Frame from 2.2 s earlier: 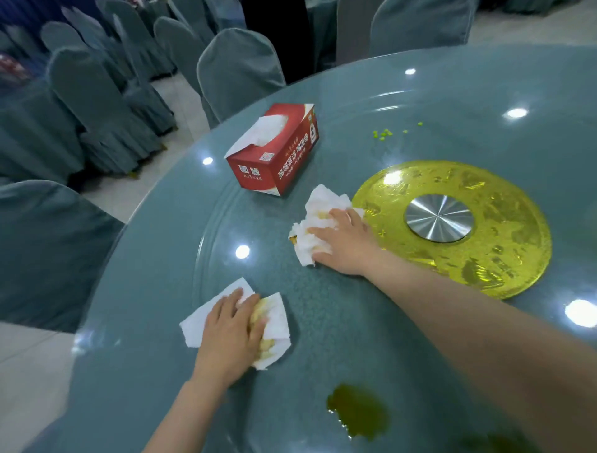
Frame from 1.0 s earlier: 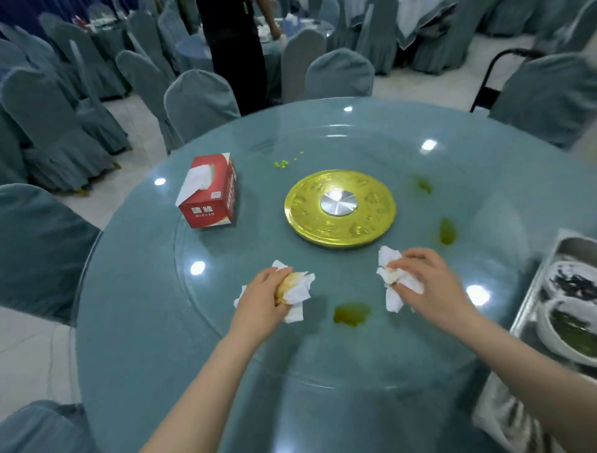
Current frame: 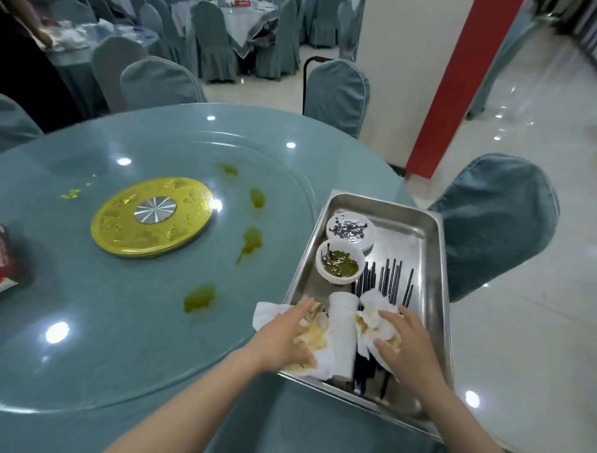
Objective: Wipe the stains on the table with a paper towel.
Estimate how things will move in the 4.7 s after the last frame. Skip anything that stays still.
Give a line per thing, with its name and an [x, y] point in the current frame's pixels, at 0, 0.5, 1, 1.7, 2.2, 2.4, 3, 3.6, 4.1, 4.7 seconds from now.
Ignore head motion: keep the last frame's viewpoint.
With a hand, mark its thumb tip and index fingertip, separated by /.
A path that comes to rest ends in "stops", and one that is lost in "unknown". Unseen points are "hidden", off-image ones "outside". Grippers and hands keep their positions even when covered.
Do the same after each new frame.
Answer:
red tissue box: [6, 262] [6, 262] [6, 262] [6, 262] [6, 262] [6, 262] outside outside stops
yellow-stained paper towel: [303, 338] [287, 332] [287, 332] [287, 332] hidden hidden hidden hidden hidden hidden
crumpled stained paper towel: [376, 324] [374, 312] [374, 312] [374, 312] [374, 312] hidden hidden hidden hidden hidden
wad of white paper towels: outside outside outside outside outside outside outside outside outside [80, 314]
left hand: [318, 361]/[314, 297] [205, 323]/[189, 277] [80, 345]/[63, 315] [15, 342]/[5, 312] outside outside outside outside outside outside
right hand: [375, 340]/[378, 313] [272, 298]/[267, 281] [151, 345]/[154, 316] [197, 327]/[203, 299] [212, 316]/[228, 291] [194, 302]/[204, 289] outside outside outside [59, 294]/[45, 298]

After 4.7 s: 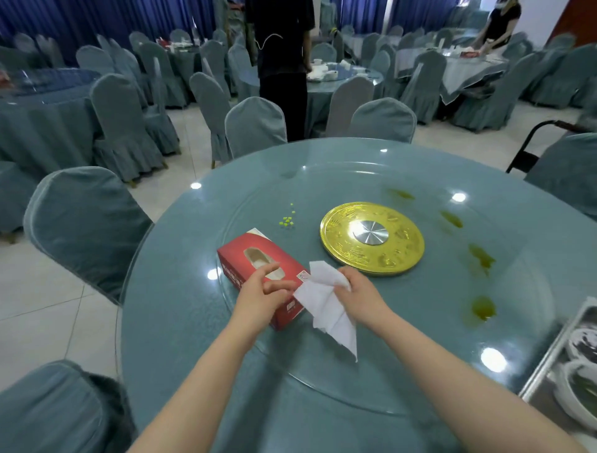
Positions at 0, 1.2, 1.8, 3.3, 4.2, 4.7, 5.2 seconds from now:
wad of white paper towels: [328, 304] [344, 199] [344, 201] hidden [284, 183] [318, 178] [550, 308]
green peas: [286, 221] [285, 231] hidden [256, 222] hidden hidden hidden
left hand: [279, 297]/[280, 266] [301, 213]/[295, 200] [291, 225]/[290, 223] [261, 206]/[261, 207] [285, 235]/[269, 238] [296, 225]/[291, 233] [426, 254]/[436, 257]
right hand: [338, 287]/[330, 285] [360, 232]/[355, 226] [359, 232]/[355, 228] [277, 240]/[278, 227] [295, 230]/[296, 227] [324, 232]/[325, 228] [514, 332]/[521, 323]

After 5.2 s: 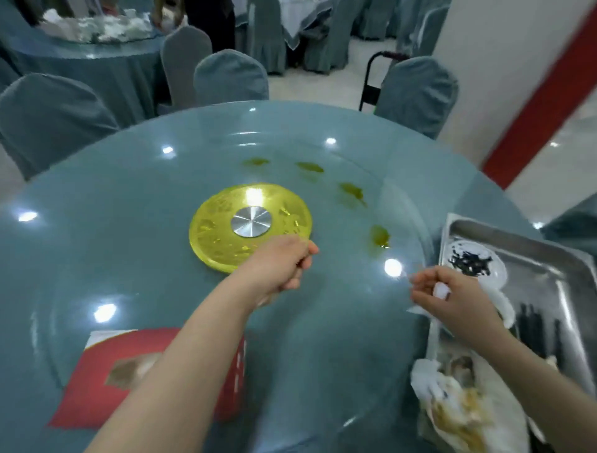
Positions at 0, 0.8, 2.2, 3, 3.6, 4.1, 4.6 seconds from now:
wad of white paper towels: [440, 292] outside [409, 302] [340, 323] [321, 336] [300, 357] [284, 394]
left hand: [304, 250]/[314, 253] [507, 341]/[505, 332] [285, 380]/[247, 359] [281, 403]/[214, 357] [261, 408]/[201, 353] [256, 411]/[197, 353] [210, 414]/[167, 349]
right hand: [409, 297]/[413, 289] [570, 368]/[570, 369] [413, 280]/[403, 263] [352, 318]/[344, 311] [336, 326]/[322, 322] [312, 353]/[297, 350] [308, 402]/[291, 400]

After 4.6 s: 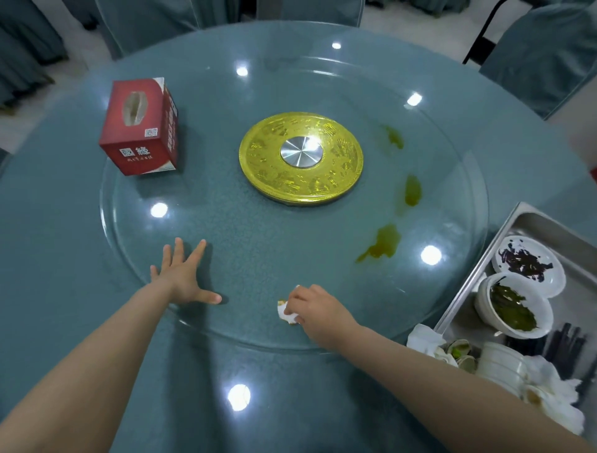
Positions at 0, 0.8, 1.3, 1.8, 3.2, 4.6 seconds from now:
wad of white paper towels: [288, 311] [345, 306] [354, 260] [314, 284] [331, 231] [502, 359]
left hand: [223, 303]/[201, 240] [299, 324]/[241, 274] [265, 320]/[218, 262] [254, 317]/[211, 256] [251, 315]/[209, 255] [293, 333]/[256, 273]
right hand: [307, 325]/[293, 317] [346, 309]/[343, 297] [368, 265]/[355, 254] [325, 282]/[313, 280] [338, 224]/[333, 215] [554, 364]/[563, 357]

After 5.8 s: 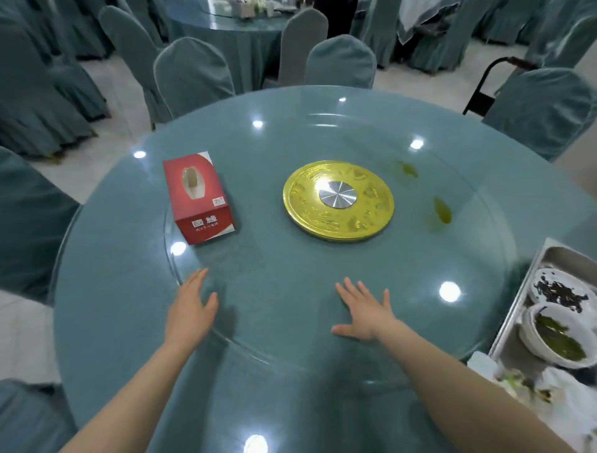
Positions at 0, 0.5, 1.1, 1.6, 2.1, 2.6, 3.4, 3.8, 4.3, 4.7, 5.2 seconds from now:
red tissue box: [198, 198] [198, 198] [202, 246] [215, 268] [224, 272] [229, 275] [231, 280] [228, 280] [229, 280] [245, 278] [241, 275]
white paper towel sheet: hidden hidden hidden hidden hidden hidden [232, 258] [229, 258] [226, 256] [239, 239] [302, 232]
left hand: [211, 294]/[204, 269] [199, 260]/[174, 233] [202, 253]/[169, 226] [223, 275]/[187, 229] [227, 279]/[189, 233] [230, 280]/[191, 234] [233, 282]/[191, 235] [232, 280]/[191, 234] [232, 280]/[191, 234] [231, 278]/[190, 233] [223, 268]/[191, 231]
right hand: [330, 327]/[338, 282] [343, 294]/[351, 271] [243, 246]/[237, 240] [229, 264]/[219, 246] [231, 266]/[237, 264] [226, 263]/[233, 268] [247, 238]/[244, 242] [232, 280]/[237, 250] [248, 258]/[250, 259] [270, 222]/[268, 222] [340, 219]/[335, 215]

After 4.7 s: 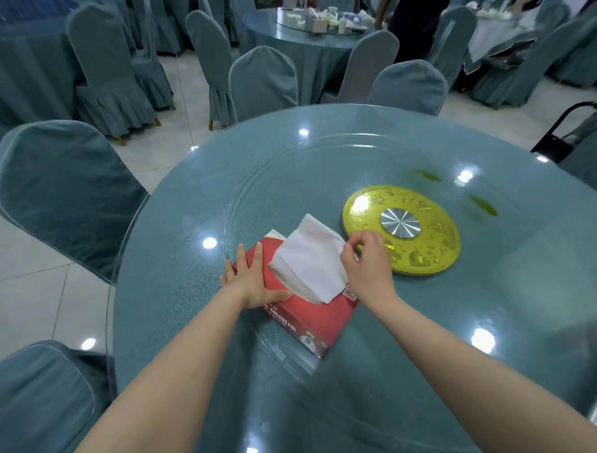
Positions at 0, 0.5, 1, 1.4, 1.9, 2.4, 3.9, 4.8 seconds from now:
red tissue box: [303, 297] [299, 292] [281, 276] stops
white paper towel sheet: [312, 259] [381, 265] [455, 315] [448, 346] [433, 340] [448, 331] [442, 331] [422, 322]
left hand: [292, 295]/[257, 241] [287, 284]/[261, 240] [365, 316]/[360, 270] [381, 361]/[376, 316] [387, 383]/[347, 324] [313, 345]/[304, 290] [405, 388]/[365, 315] [349, 368]/[335, 296]
right hand: [347, 247]/[346, 247] [425, 259]/[423, 255] [499, 310]/[489, 292] [482, 346]/[475, 342] [449, 340]/[462, 329] [468, 341]/[464, 326] [454, 360]/[438, 340] [436, 356]/[413, 321]

